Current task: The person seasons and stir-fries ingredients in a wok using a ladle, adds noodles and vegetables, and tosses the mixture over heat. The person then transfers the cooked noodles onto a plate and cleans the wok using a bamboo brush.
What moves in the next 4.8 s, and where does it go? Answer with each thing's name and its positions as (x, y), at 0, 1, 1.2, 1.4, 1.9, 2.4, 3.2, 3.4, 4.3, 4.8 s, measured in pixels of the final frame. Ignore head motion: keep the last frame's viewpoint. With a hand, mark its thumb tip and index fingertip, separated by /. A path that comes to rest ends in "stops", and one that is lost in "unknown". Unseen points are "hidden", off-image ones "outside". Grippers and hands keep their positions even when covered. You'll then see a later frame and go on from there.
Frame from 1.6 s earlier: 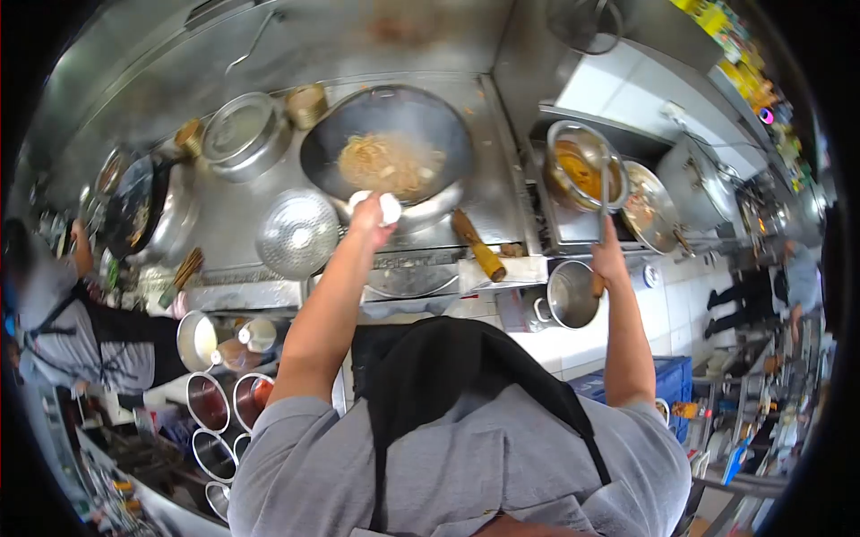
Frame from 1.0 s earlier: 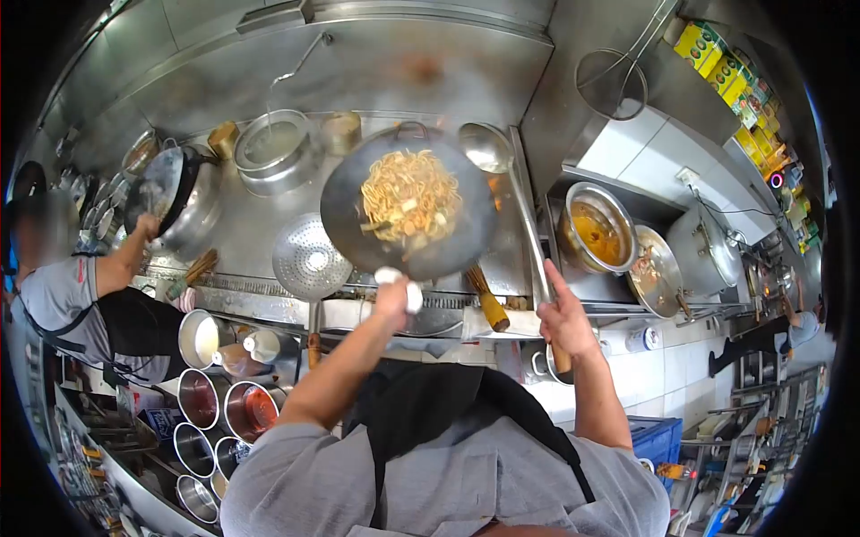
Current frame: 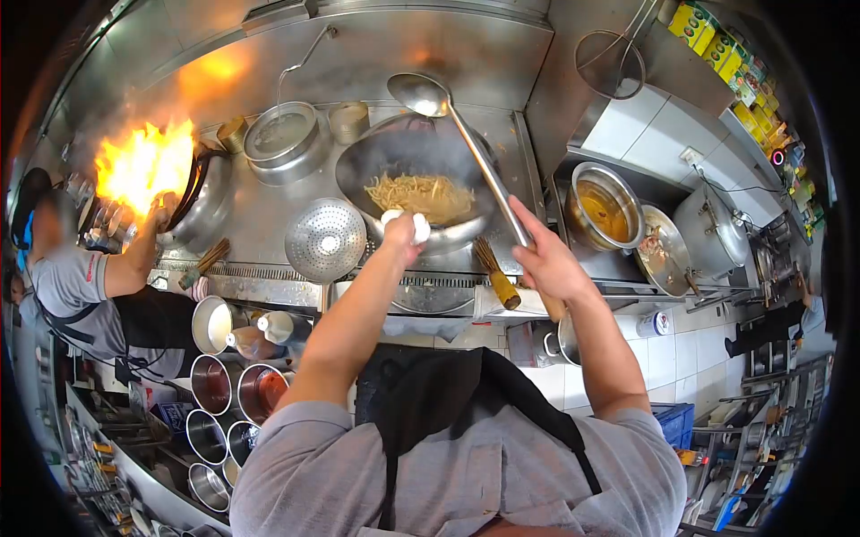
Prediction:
black wok: (414, 179) (422, 169) (419, 208) (416, 197) (427, 222) (426, 199) (422, 163) stops
long steel ladle with wooden handle: (484, 168) (513, 163) (517, 181) (513, 231) (502, 228) (488, 218) (474, 181) (502, 167) (527, 189) (510, 219)
white folded cloth: (408, 224) (411, 223) (411, 303) (417, 258) (440, 307) (437, 287) (444, 436) (449, 475) (352, 292) (355, 289)
stir-fried noodles: (419, 197) (441, 195) (428, 178) (430, 196) (448, 161) (443, 164) (451, 168) (457, 172) (459, 180) (419, 185)
left hand: (409, 216)/(414, 217) (412, 217)/(419, 217) (417, 286)/(422, 279) (417, 243)/(424, 241) (444, 281)/(445, 277) (438, 271)/(441, 265) (451, 425)/(453, 430) (451, 465)/(457, 469) (368, 299)/(348, 291) (367, 303)/(343, 293)
right hand: (519, 256)/(514, 204) (541, 243)/(538, 188) (556, 272)/(550, 217) (579, 294)/(558, 246) (553, 276)/(533, 242) (538, 276)/(519, 239) (489, 216)/(486, 187) (520, 205)/(511, 178) (557, 244)/(552, 210) (568, 264)/(549, 232)

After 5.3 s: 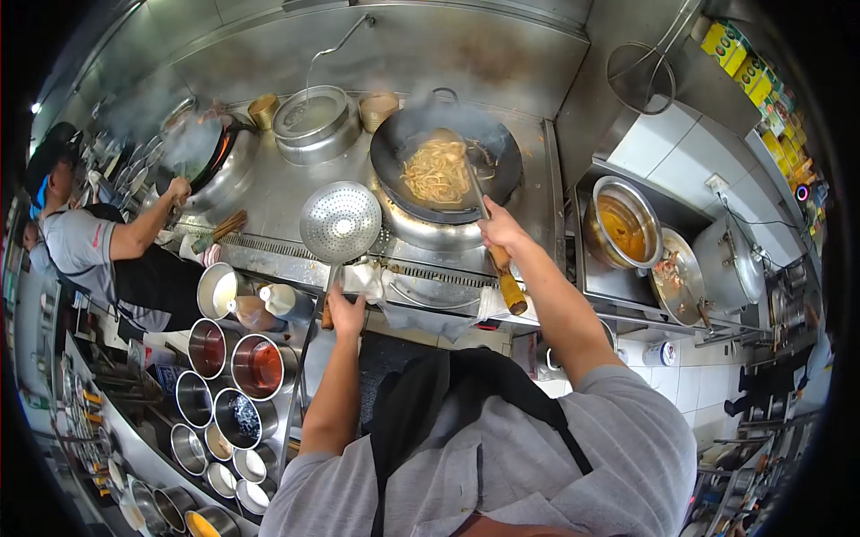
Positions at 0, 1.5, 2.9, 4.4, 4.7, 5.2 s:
black wok: (445, 157) (447, 159) (441, 176) (447, 168) (494, 213) (583, 503)
long steel ladle with wooden handle: (477, 192) (514, 214) (532, 191) (455, 224) (513, 317) outside
white folded cloth: (360, 281) (447, 215) (420, 222) (390, 223) (439, 317) (527, 487)
stir-fried noodles: (441, 170) (465, 168) (444, 188) (461, 180) (519, 264) outside
left hand: (362, 298)/(339, 283) (450, 202)/(453, 205) (420, 205)/(425, 208) (412, 203)/(423, 209) (459, 274)/(462, 278) (537, 494)/(531, 492)
right hand: (484, 227)/(490, 199) (565, 258)/(542, 223) (538, 254)/(550, 208) (454, 220)/(456, 214) (500, 328)/(508, 308) outside

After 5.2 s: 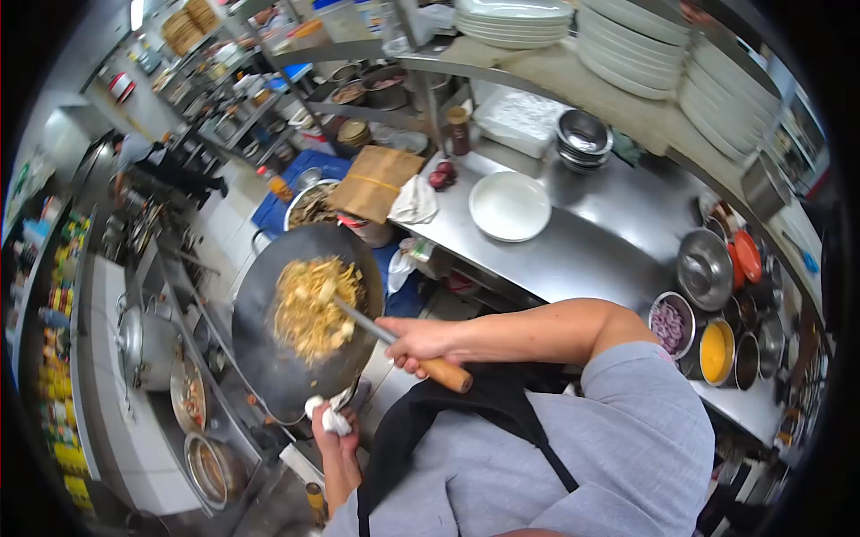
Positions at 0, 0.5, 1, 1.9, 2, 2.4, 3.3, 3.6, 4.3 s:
black wok: (308, 322) (407, 207) (365, 212) (393, 217) (395, 217) (378, 220) (397, 207) (394, 204) (402, 205)
long steel ladle with wooden handle: (370, 326) (478, 251) (517, 244) (470, 204) (435, 220) (488, 222) (472, 213) (549, 204) (515, 219)
white folded cloth: (329, 416) (387, 301) (369, 293) (402, 296) (401, 296) (380, 287) (401, 268) stops
stir-fried noodles: (317, 306) (427, 199) (390, 206) (398, 209) (395, 213) (399, 215) (511, 205) stops
left hand: (325, 402)/(329, 407) (395, 293)/(393, 288) (376, 285)/(374, 275) (407, 284)/(407, 282) (405, 282)/(406, 281) (385, 272)/(385, 273) (402, 251)/(402, 253) stops
right hand: (387, 359)/(375, 325) (488, 284)/(491, 257) (521, 279)/(535, 253) (484, 247)/(484, 202) (459, 260)/(456, 214) (575, 252)/(532, 228) (544, 253)/(507, 219) (637, 217)/(598, 208) (593, 248)/(560, 231)

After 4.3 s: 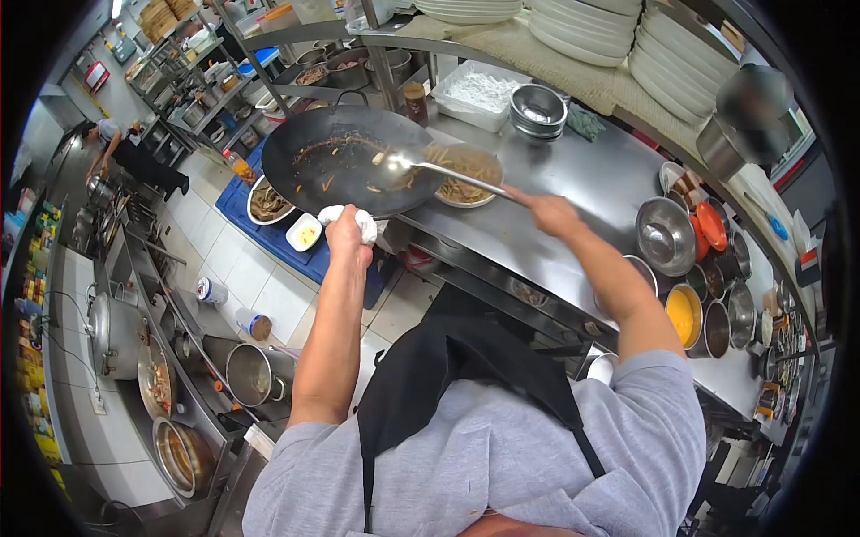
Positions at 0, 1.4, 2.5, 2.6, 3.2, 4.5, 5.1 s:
black wok: (352, 162) (317, 169) outside outside outside hidden hidden
long steel ladle with wooden handle: (464, 179) (477, 174) (276, 493) (275, 509) outside hidden hidden
white folded cloth: (353, 222) (349, 226) outside outside outside (486, 232) (480, 234)
left hand: (355, 206)/(356, 206) (348, 210)/(347, 209) outside outside outside (479, 227)/(478, 203) (437, 116)/(448, 130)
right hand: (544, 205)/(509, 189) (567, 192)/(526, 171) (326, 448)/(307, 451) (316, 466)/(302, 467) outside outside outside

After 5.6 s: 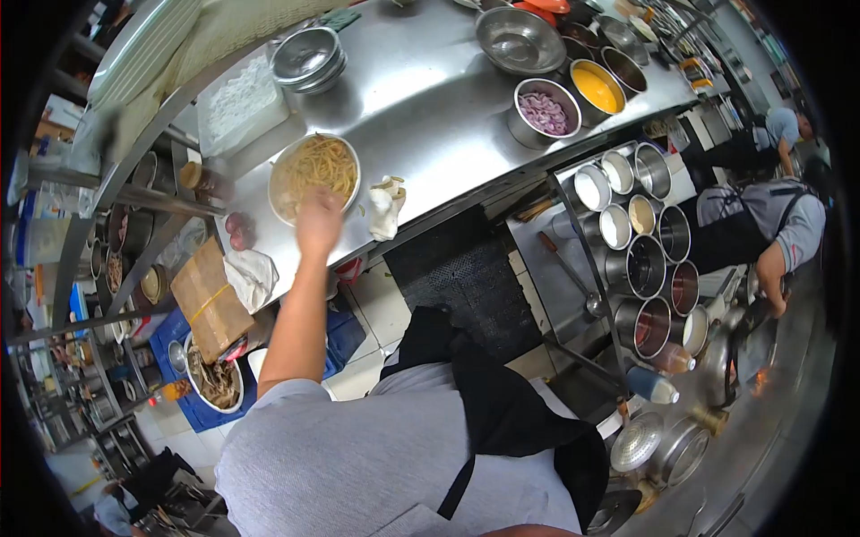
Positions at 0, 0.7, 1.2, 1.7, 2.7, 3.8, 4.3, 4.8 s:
long steel ladle with wooden handle: hidden outside (647, 524) (691, 492) outside (700, 474) (680, 535) outside
white folded cloth: (386, 207) (572, 381) (593, 384) (638, 416) (608, 479) (696, 393) (657, 441) (588, 509)
left hand: (333, 198)/(316, 190) (581, 397)/(595, 384) (606, 398)/(595, 393) (647, 432)/(639, 429) (614, 495)/(608, 488) (700, 413)/(703, 401) (666, 456)/(659, 455) (603, 524)/(591, 514)
right hand: (592, 477)/(609, 475) (614, 531)/(625, 536) (632, 513)/(634, 518) (687, 487)/(687, 485) outside (694, 473)/(691, 475) outside outside

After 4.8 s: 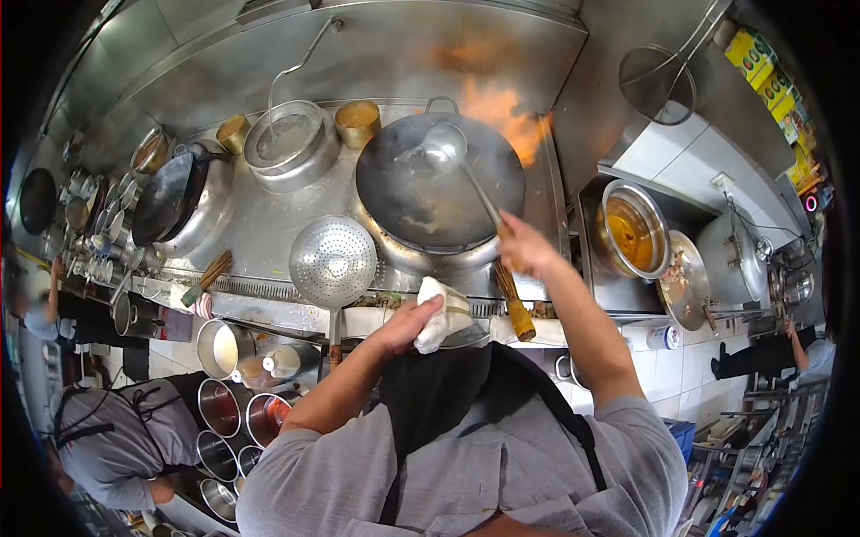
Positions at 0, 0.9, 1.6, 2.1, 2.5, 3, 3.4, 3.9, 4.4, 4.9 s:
long steel ladle with wooden handle: (481, 197) (560, 291) (540, 274) stops
white folded cloth: (442, 314) (397, 313) (372, 233) (365, 221) (364, 215) (359, 211) (352, 210) stops
bamboo wok brush: (515, 302) (515, 302) (536, 294) (411, 151) (454, 184) (475, 173) (426, 205) (394, 166) (467, 202) (432, 212)
left hand: (439, 296)/(443, 307) (383, 293)/(402, 294) (383, 226)/(381, 231) (375, 219)/(357, 218) (375, 217)/(351, 215) (370, 214)/(346, 210) (361, 212)/(347, 203) stops
right hand: (500, 250)/(503, 214) (552, 365)/(562, 332) (541, 311)/(540, 292) (418, 169)/(422, 162) (460, 189)/(464, 185) (485, 184)/(478, 173) (447, 215)/(447, 202) (418, 186)/(422, 167) (477, 202)/(473, 193) (457, 217)/(451, 206)

